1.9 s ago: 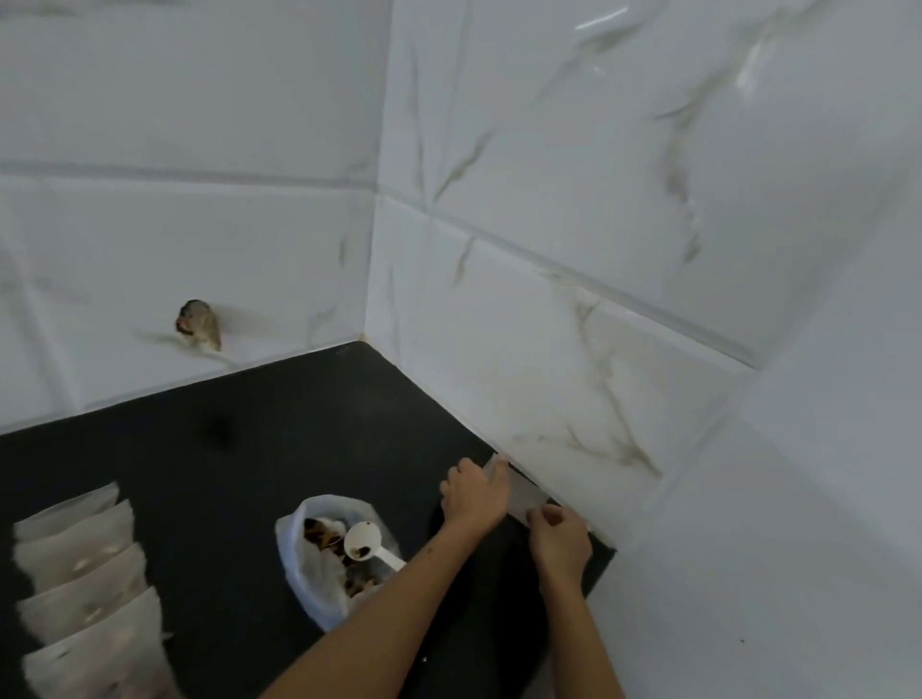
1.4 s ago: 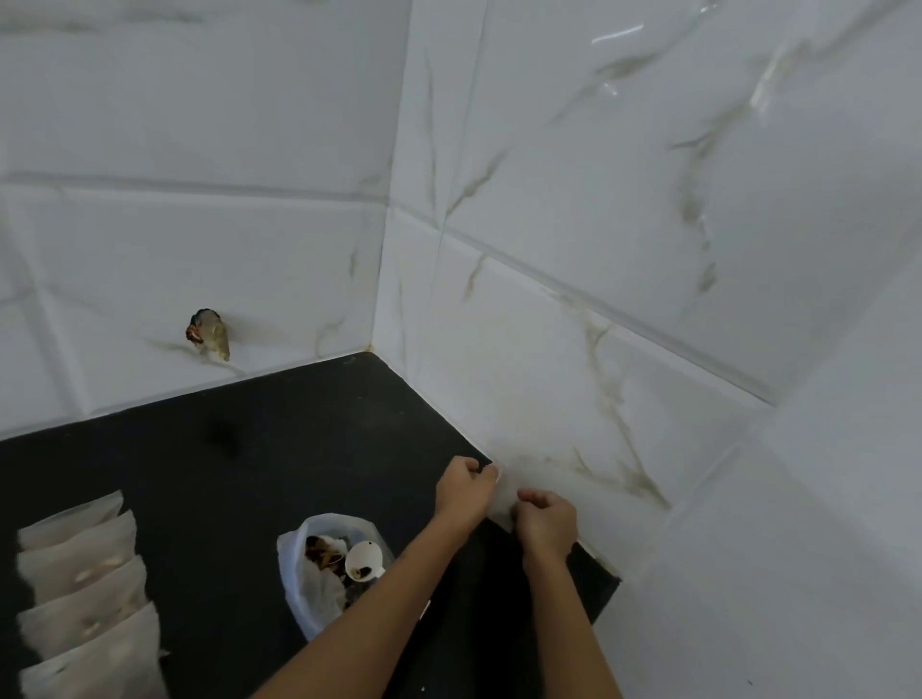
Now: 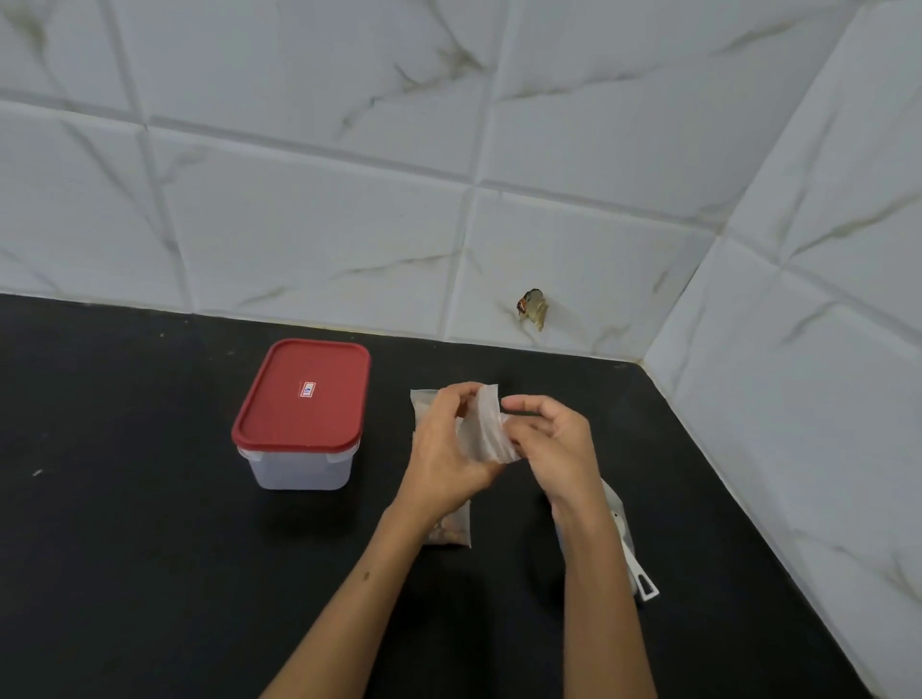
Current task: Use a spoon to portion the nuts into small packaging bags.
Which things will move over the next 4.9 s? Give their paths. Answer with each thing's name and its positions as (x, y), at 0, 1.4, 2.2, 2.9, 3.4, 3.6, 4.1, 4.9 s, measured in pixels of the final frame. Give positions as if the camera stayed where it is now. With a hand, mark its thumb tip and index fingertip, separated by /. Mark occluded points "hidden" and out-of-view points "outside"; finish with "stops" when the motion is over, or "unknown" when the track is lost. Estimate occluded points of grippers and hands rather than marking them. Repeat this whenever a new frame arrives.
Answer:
small translucent zip bag: (487, 427) (542, 522) (544, 475) (540, 461) (568, 483) (568, 485) (624, 516) (591, 522)
white plastic measuring spoon: (638, 574) (640, 551) (631, 541) hidden hidden hidden (663, 576) (663, 576)
left hand: (521, 451)/(487, 386) (586, 521)/(541, 493) (607, 510)/(564, 448) (588, 478)/(558, 433) (601, 506)/(575, 440) (596, 517)/(574, 438) (643, 543)/(625, 464) (613, 527)/(599, 510)
right hand: (503, 424)/(498, 402) (620, 551)/(639, 563) (633, 548)/(628, 538) (563, 502)/(557, 501) (597, 481)/(578, 493) (584, 489)/(567, 469) (638, 511)/(615, 508) (666, 496)/(663, 510)

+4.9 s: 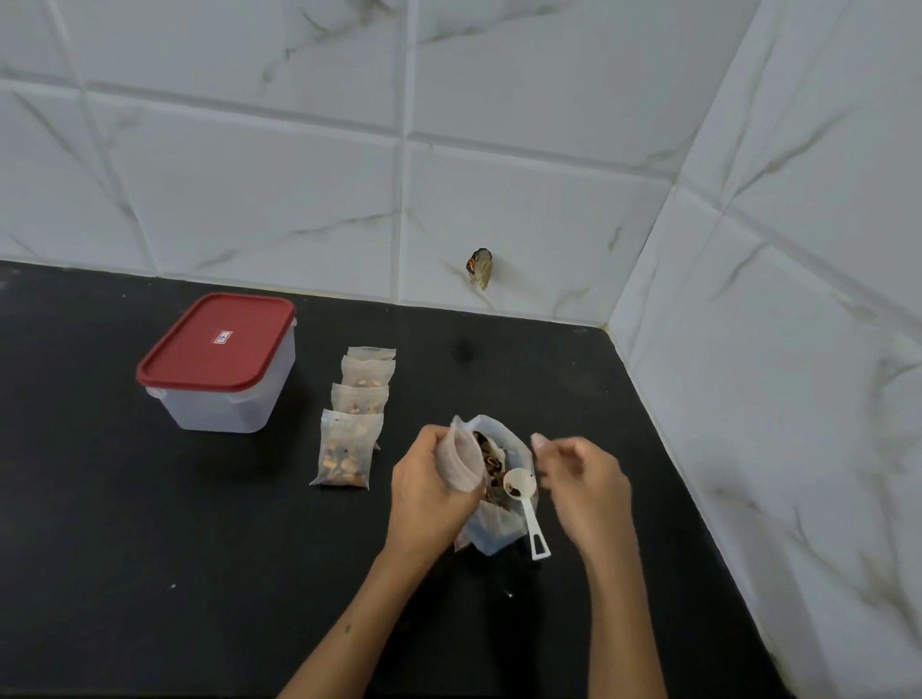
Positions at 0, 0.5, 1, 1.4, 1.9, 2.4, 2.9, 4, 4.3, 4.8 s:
small translucent zip bag: (460, 460) (436, 499) (454, 487) (469, 420) (462, 411) (436, 431) (460, 383) (457, 483) (447, 488) (460, 500)
white plastic measuring spoon: (529, 510) (520, 492) (527, 468) (541, 486) (554, 475) (534, 489) (549, 506) (555, 499) (545, 479) (526, 484)
large bluish plastic bag of nuts: (497, 490) (487, 488) (494, 483) (507, 486) (513, 473) (496, 491) (522, 489) (513, 496) (505, 499) (499, 501)
left hand: (485, 467)/(465, 447) (473, 488)/(439, 479) (504, 490)/(453, 487) (491, 434)/(456, 424) (469, 413)/(457, 406) (450, 440)/(426, 437) (489, 401)/(473, 385) (484, 510)/(450, 481) (474, 512)/(448, 484) (508, 510)/(464, 494)
right hand: (535, 435)/(537, 452) (519, 499)/(524, 502) (525, 473)/(528, 456) (539, 500)/(536, 488) (550, 498)/(557, 474) (536, 518)/(535, 489) (544, 560)/(567, 521) (559, 513)/(558, 475) (549, 494)/(550, 455) (533, 493)/(532, 465)

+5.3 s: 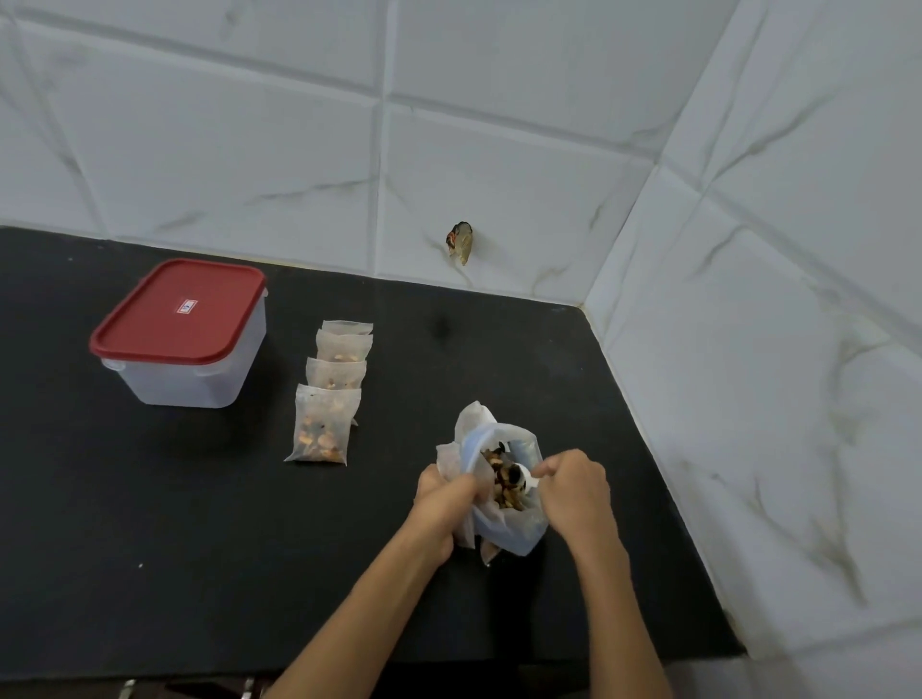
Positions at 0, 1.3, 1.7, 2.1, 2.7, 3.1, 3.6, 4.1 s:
small translucent zip bag: (454, 473) (493, 440) (480, 435) (464, 428) (472, 429) (466, 423) (464, 508) (471, 512)
white plastic measuring spoon: (527, 477) (553, 426) (513, 426) (489, 413) (499, 415) (536, 404) (528, 493) (549, 501)
large bluish plastic bag of nuts: (498, 483) (509, 501) (509, 501) (509, 501) (509, 501) (509, 501) (497, 482) (506, 485)
left hand: (487, 498)/(466, 470) (508, 439)/(482, 411) (511, 439)/(476, 405) (501, 426)/(464, 399) (513, 433)/(478, 400) (496, 428)/(466, 401) (494, 490)/(453, 479) (498, 504)/(480, 478)
right hand: (546, 473)/(535, 471) (584, 446)/(557, 422) (544, 440)/(515, 409) (487, 481)/(496, 436) (497, 478)/(514, 424) (559, 412)/(541, 385) (525, 503)/(538, 479) (569, 503)/(551, 492)

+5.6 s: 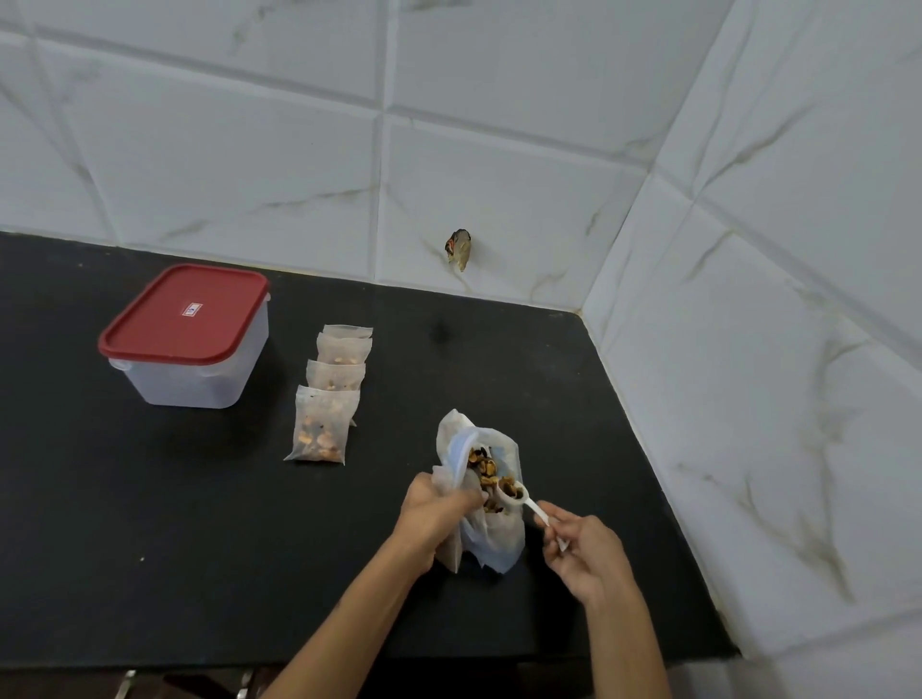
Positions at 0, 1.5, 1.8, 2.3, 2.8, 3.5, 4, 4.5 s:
small translucent zip bag: (448, 519) (462, 426) (461, 431) (450, 517) (447, 519) (437, 520) stops
white plastic measuring spoon: (532, 506) (489, 415) (504, 420) (509, 517) (497, 511) (482, 502) (496, 476) (496, 497)
large bluish plastic bag of nuts: (486, 490) (486, 509) (486, 509) (487, 502) (484, 492) (474, 489) stops
left hand: (496, 495)/(464, 485) (497, 428)/(458, 404) (490, 433)/(459, 410) (473, 499)/(420, 482) (469, 506)/(439, 493) (463, 499)/(436, 488) (461, 491)/(433, 478) (452, 503)/(439, 483)
right hand: (549, 533)/(532, 512) (511, 444)/(505, 418) (522, 432)/(508, 411) (535, 512)/(529, 498) (466, 587)/(481, 547) (473, 525)/(481, 487) (506, 491)/(502, 458) (506, 510)/(506, 478)

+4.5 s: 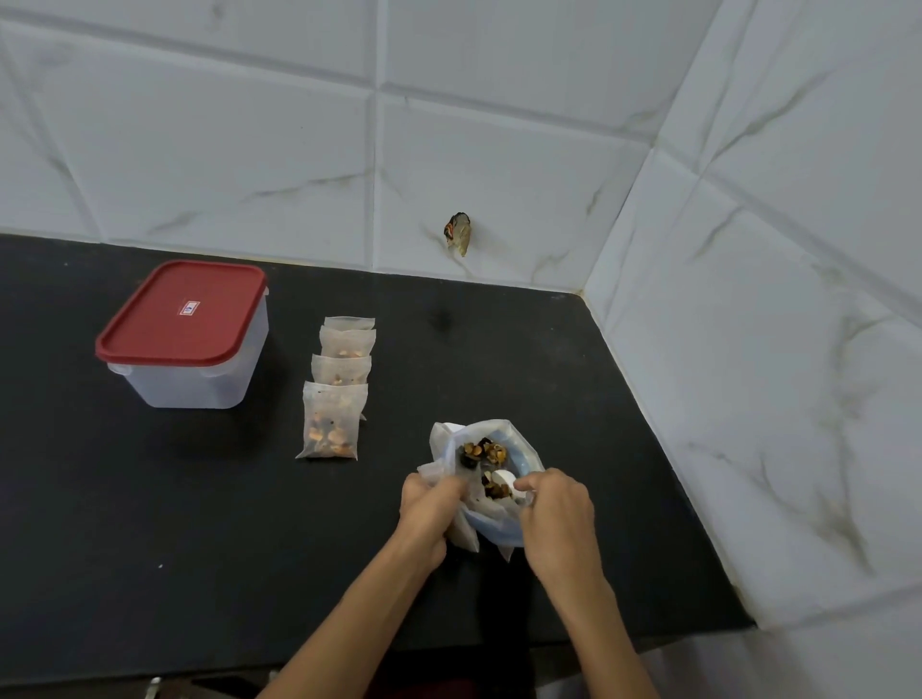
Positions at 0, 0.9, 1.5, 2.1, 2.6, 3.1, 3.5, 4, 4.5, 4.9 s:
small translucent zip bag: (454, 512) (445, 507) (447, 506) (482, 452) (494, 460) (490, 455) (495, 455) (503, 459) stops
white plastic measuring spoon: (513, 486) (536, 514) (536, 512) (550, 456) (514, 447) (508, 445) (515, 444) (539, 452) (537, 452) (546, 451)
large bluish plastic bag of nuts: (487, 480) (498, 491) (496, 491) (514, 513) stops
left hand: (469, 493)/(454, 473) (479, 489)/(473, 470) (483, 486)/(450, 475) (491, 440)/(467, 428) (537, 462)/(490, 428) (524, 457)/(488, 429) (537, 460)/(496, 431) (549, 468)/(510, 438) (539, 467)/(507, 441) (541, 467)/(509, 444)
right hand: (524, 498)/(522, 466) (554, 537)/(536, 516) (551, 536)/(535, 513) (566, 484)/(551, 459) (528, 485)/(532, 457) (531, 472)/(527, 450) (540, 465)/(527, 448) (529, 441)/(545, 437) (510, 453)/(542, 447) (527, 447)/(555, 452)

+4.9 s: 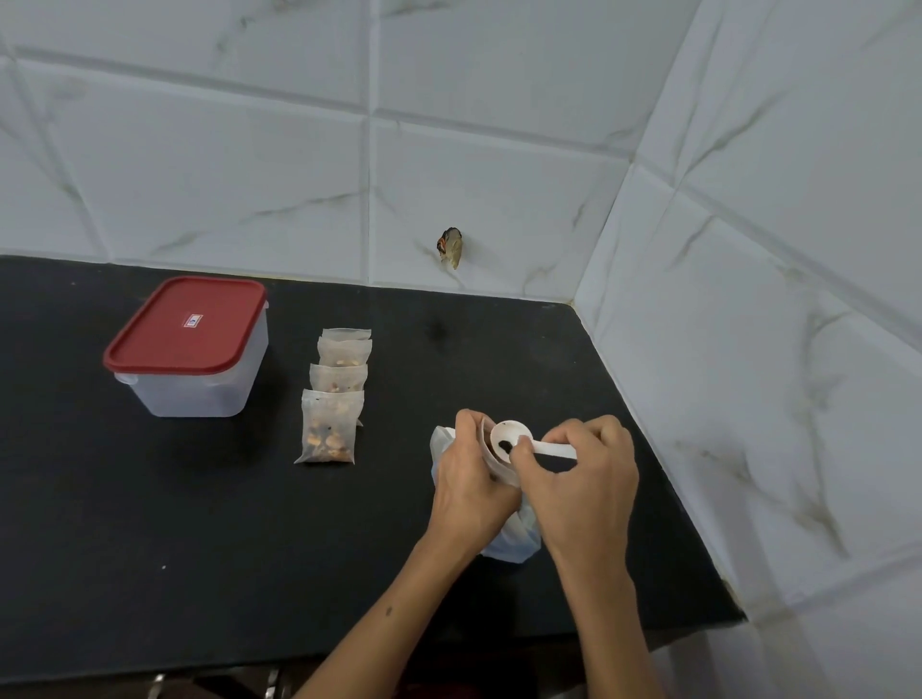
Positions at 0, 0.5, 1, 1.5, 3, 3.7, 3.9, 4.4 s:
small translucent zip bag: (494, 458) (487, 452) (485, 451) (480, 446) (288, 378) (297, 391) (294, 399) (284, 411)
white plastic measuring spoon: (533, 447) (526, 457) (516, 440) (516, 432) (470, 480) stops
left hand: (529, 463)/(497, 440) (527, 454)/(495, 437) (516, 450)/(484, 428) (502, 444)/(474, 426) (294, 343)/(313, 349) (305, 355)/(324, 359) (309, 364)/(318, 365) (300, 378)/(306, 376)
right hand: (515, 443)/(541, 446) (503, 434)/(534, 453) (517, 448)/(525, 436) (524, 437)/(522, 426) (320, 337)/(305, 345) (328, 361)/(318, 358) (326, 367)/(315, 365) (309, 376)/(306, 377)

